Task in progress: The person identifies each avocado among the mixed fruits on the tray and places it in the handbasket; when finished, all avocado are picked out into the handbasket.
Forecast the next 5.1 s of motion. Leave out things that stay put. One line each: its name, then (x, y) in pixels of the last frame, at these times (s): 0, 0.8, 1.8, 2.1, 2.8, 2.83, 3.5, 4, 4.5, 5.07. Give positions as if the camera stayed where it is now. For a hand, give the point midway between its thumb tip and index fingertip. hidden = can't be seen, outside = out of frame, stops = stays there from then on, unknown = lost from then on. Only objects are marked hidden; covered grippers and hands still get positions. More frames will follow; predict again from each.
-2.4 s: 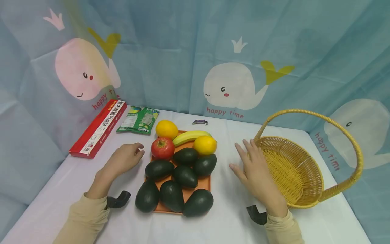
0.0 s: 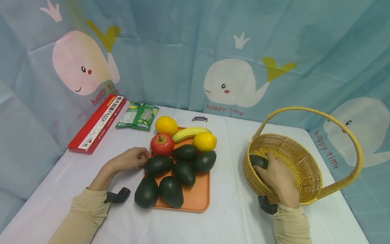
dark green avocado: (205, 161) (205, 161) (228, 155) (281, 156) (279, 180) (279, 180) (283, 192) stops
dark green avocado: (184, 173) (184, 173) (184, 173) (184, 173) (184, 173) (184, 173) (184, 173) (184, 173) (188, 173) (249, 159)
right hand: (258, 162) (203, 160) (227, 159) (278, 157) (276, 181) (276, 181) (234, 168) (175, 186) (181, 177) (243, 159)

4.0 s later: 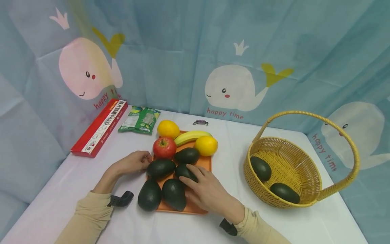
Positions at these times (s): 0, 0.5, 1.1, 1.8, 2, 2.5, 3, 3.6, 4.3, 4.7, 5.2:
dark green avocado: (186, 175) (191, 175) (250, 161) (277, 172) (277, 173) (283, 176) stops
dark green avocado: (174, 195) (174, 195) (174, 195) (174, 195) (174, 195) (174, 195) (174, 195) (203, 173) (267, 174) (265, 177) (266, 179)
right hand: (178, 188) (184, 180) (244, 161) (276, 173) (276, 171) (221, 170) (166, 199) (199, 177) (263, 172) (262, 179) (253, 168)

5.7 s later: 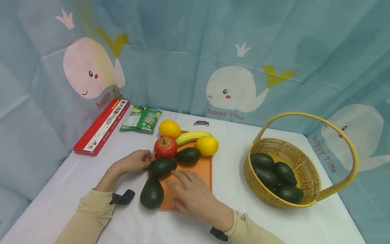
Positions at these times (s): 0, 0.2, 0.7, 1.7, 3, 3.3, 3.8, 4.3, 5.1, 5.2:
dark green avocado: (152, 194) (152, 194) (159, 193) (265, 166) (257, 161) stops
dark green avocado: (188, 156) (188, 156) (188, 156) (188, 156) (188, 156) (188, 156) (188, 165) (249, 160) (268, 177) (268, 177)
right hand: (165, 193) (146, 209) (156, 203) (262, 165) (224, 158) (189, 160) (183, 168) (246, 161) (265, 180) (266, 181)

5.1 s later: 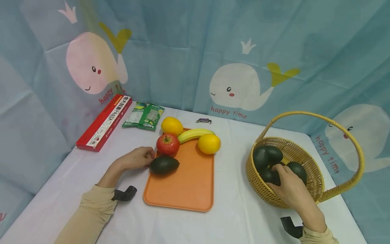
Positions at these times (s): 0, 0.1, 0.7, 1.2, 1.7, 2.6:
dark green avocado: (165, 165) (165, 165) (165, 165) (165, 165) (164, 171) (222, 162)
right hand: (267, 180) (269, 181) (225, 167) (162, 175) (159, 181) (214, 162)

